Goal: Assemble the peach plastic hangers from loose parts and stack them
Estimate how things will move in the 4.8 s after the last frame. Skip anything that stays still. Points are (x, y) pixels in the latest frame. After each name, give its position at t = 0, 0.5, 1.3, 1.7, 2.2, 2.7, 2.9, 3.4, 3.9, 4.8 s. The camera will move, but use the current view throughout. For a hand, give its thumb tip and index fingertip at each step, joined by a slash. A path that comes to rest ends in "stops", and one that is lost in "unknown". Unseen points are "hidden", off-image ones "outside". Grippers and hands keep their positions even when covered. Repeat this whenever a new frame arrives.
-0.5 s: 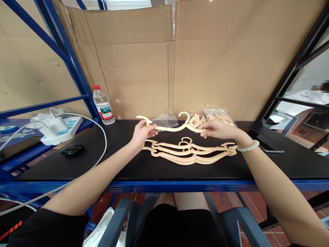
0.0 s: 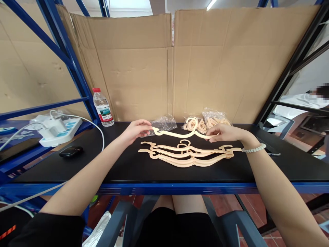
peach folding plastic hanger: (194, 132) (188, 143) (188, 143) (189, 142) (190, 139) (190, 139) (190, 139) (188, 139) (189, 142) (187, 127)
left hand: (154, 129)/(151, 126) (152, 139)/(152, 139) (153, 138)/(152, 138) (151, 139)/(152, 140) (171, 169)/(176, 162) (164, 172)/(170, 172) (156, 147)/(159, 148) (161, 137)/(161, 140) (165, 140)/(165, 140) (162, 127)/(164, 124)
right hand: (208, 142)/(211, 143) (208, 150)/(206, 149) (205, 150)/(202, 150) (204, 148)/(202, 149) (227, 162)/(222, 158) (266, 132)/(260, 128) (223, 122)/(220, 125) (207, 133)/(206, 134) (210, 141)/(209, 142) (211, 125)/(211, 125)

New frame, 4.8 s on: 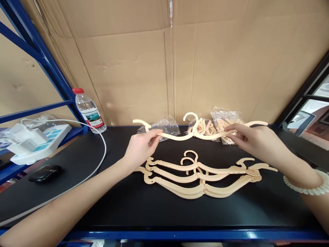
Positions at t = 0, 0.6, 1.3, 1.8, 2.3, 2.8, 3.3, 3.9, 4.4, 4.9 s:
peach folding plastic hanger: (194, 135) (184, 130) (184, 144) (184, 132) (196, 140) (201, 141) (196, 146) (190, 150) (191, 151) (189, 154)
left hand: (160, 138)/(162, 133) (159, 130)/(149, 131) (159, 132)/(137, 117) (160, 135)/(147, 127) (169, 143)/(158, 131) (171, 143)/(170, 137) (175, 143)/(171, 140) (182, 148)/(184, 142) (183, 150)/(187, 143) (185, 152)/(185, 144)
right hand: (227, 135)/(226, 133) (217, 136)/(216, 134) (214, 136)/(214, 134) (218, 135)/(217, 128) (210, 136)/(205, 135) (212, 135)/(210, 138) (206, 141)/(201, 137) (196, 154)/(193, 157) (195, 155)/(197, 159) (192, 162)/(192, 166)

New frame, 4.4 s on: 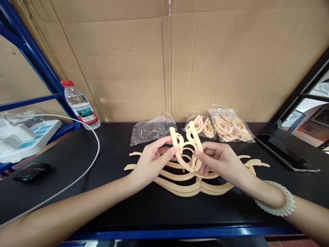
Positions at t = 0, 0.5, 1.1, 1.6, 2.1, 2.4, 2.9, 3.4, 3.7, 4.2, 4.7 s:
peach folding plastic hanger: (188, 150) (186, 153) (182, 155) (168, 139) stops
peach folding plastic hanger: (176, 165) (176, 165) (176, 165) (176, 165) (176, 165) (176, 165) (176, 165) (176, 165) (176, 165) (195, 163) (193, 160)
left hand: (180, 149)/(184, 142) (181, 150)/(182, 142) (183, 150)/(186, 152) (172, 136)/(172, 139) (170, 138)/(170, 141) (169, 135)/(172, 136) (148, 151)/(151, 150) (147, 155)/(151, 153) (146, 156)/(151, 156) (146, 156)/(150, 156) (145, 154)/(148, 154)
right hand: (192, 153)/(194, 158) (189, 161)/(188, 164) (187, 174)/(185, 169) (200, 141)/(195, 141) (209, 130)/(204, 135) (213, 129)/(209, 134) (237, 155)/(228, 151) (242, 154)/(236, 154) (243, 151)/(238, 155) (255, 168)/(248, 160) (245, 161)/(248, 163)

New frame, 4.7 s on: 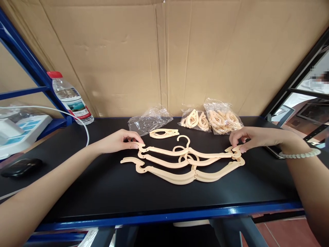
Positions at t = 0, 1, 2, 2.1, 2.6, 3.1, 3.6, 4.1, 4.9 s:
peach folding plastic hanger: (188, 150) (173, 132) (176, 120) (177, 122) (177, 119) (174, 124) (177, 120) (184, 143) (186, 142)
left hand: (141, 147)/(144, 147) (144, 130)/(144, 126) (149, 129)/(153, 131) (151, 130)/(153, 133) (148, 128)/(150, 131) (149, 130)/(147, 130) (155, 138)/(151, 141) (175, 137)/(174, 137) (182, 136)/(177, 135)
right hand: (236, 151)/(239, 153) (225, 117)/(223, 117) (210, 122)/(205, 126) (207, 126)/(200, 129) (202, 136)/(192, 127) (204, 133)/(204, 132) (209, 129)/(211, 133) (201, 131)/(200, 137) (189, 146)/(193, 149)

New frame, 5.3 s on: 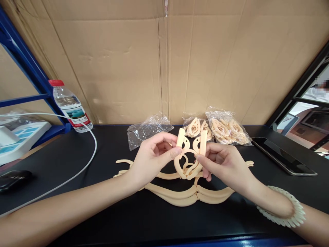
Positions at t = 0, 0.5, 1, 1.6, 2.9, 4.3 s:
peach folding plastic hanger: (190, 156) (188, 158) (187, 159) (188, 157) (187, 159) (165, 140)
left hand: (183, 150)/(180, 146) (185, 153)/(187, 145) (188, 156)/(191, 156) (186, 165)/(191, 150) (177, 160)/(181, 155) (150, 140)/(151, 138)
right hand: (190, 162)/(200, 163) (191, 163)/(190, 164) (192, 157)/(188, 160) (198, 148)/(191, 151) (201, 144)/(200, 144) (193, 135)/(192, 136)

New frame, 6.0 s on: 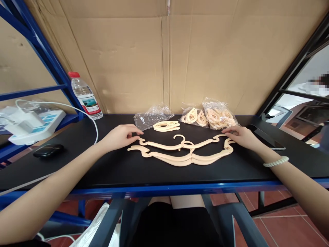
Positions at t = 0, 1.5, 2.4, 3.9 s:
peach folding plastic hanger: (182, 145) (181, 130) (178, 125) (189, 135)
left hand: (141, 136)/(143, 135) (163, 135)/(164, 135) (160, 130)/(159, 129) (162, 124)/(164, 116)
right hand: (225, 133)/(222, 133) (209, 120)/(211, 130) (203, 124)/(203, 124) (190, 130)/(187, 132)

